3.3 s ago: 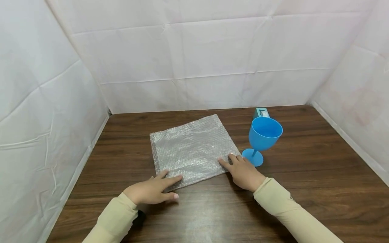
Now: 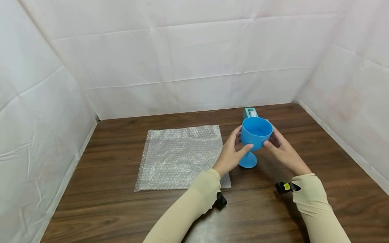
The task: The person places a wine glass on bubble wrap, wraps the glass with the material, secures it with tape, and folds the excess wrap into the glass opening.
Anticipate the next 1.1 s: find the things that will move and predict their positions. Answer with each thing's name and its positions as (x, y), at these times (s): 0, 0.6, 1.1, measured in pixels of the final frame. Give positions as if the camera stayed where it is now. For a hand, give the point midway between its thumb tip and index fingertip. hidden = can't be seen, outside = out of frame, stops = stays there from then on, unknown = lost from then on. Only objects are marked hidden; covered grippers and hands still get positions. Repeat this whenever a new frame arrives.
blue plastic wine glass: (254, 140) (242, 143) (201, 142)
left hand: (247, 134) (234, 127) (195, 127)
right hand: (264, 131) (253, 123) (211, 124)

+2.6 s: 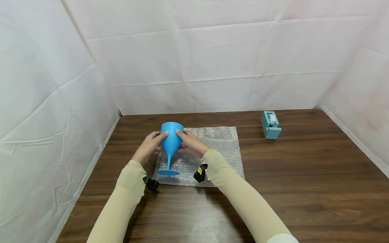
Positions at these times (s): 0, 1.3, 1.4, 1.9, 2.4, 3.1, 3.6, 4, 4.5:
blue plastic wine glass: (171, 144) (170, 147) (171, 147) (171, 147) (173, 146) (177, 146) (179, 146) stops
left hand: (168, 132) (167, 136) (167, 136) (170, 139) (173, 137) (176, 135) (178, 135) (173, 135) (174, 138)
right hand: (182, 130) (181, 135) (181, 135) (182, 134) (185, 134) (190, 135) (190, 136) (191, 136) (193, 137)

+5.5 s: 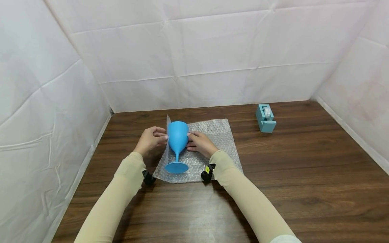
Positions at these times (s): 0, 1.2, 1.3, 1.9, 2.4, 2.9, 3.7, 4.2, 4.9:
clear bubble wrap sheet: (197, 153) (200, 153) (200, 153) (202, 153) (203, 153) (204, 153) (203, 151) stops
blue plastic wine glass: (178, 142) (183, 142) (183, 142) (187, 142) (189, 141) (191, 141) (193, 141) stops
left hand: (169, 133) (175, 131) (176, 131) (181, 128) (183, 127) (187, 127) (191, 126) (192, 125) (195, 125)
right hand: (190, 133) (194, 134) (195, 134) (198, 134) (199, 135) (202, 134) (204, 135) stops

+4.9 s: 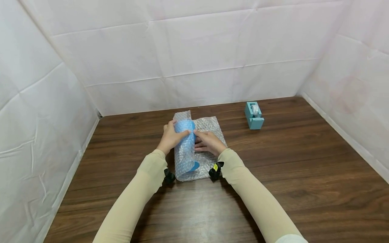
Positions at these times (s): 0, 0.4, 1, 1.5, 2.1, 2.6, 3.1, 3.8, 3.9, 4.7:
blue plastic wine glass: (186, 140) (186, 141) (187, 141) (188, 140) (191, 140) (192, 140) (194, 140) stops
right hand: (196, 133) (196, 133) (197, 132) (197, 134) (200, 133) (201, 134) (204, 133) stops

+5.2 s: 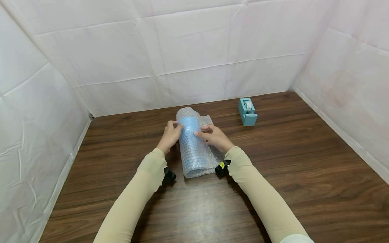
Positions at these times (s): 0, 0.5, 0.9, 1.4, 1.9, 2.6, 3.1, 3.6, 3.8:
clear bubble wrap sheet: (196, 144) (197, 144) (198, 143) (199, 143) (200, 142) (202, 142) stops
blue plastic wine glass: (192, 137) (193, 136) (195, 137) (196, 136) (197, 135) (199, 136) (201, 135) stops
left hand: (183, 123) (183, 125) (186, 124) (188, 124) (190, 123) (192, 122) (194, 121) stops
right hand: (200, 131) (201, 131) (204, 131) (206, 130) (207, 129) (209, 130) (209, 130) (210, 130) (212, 129)

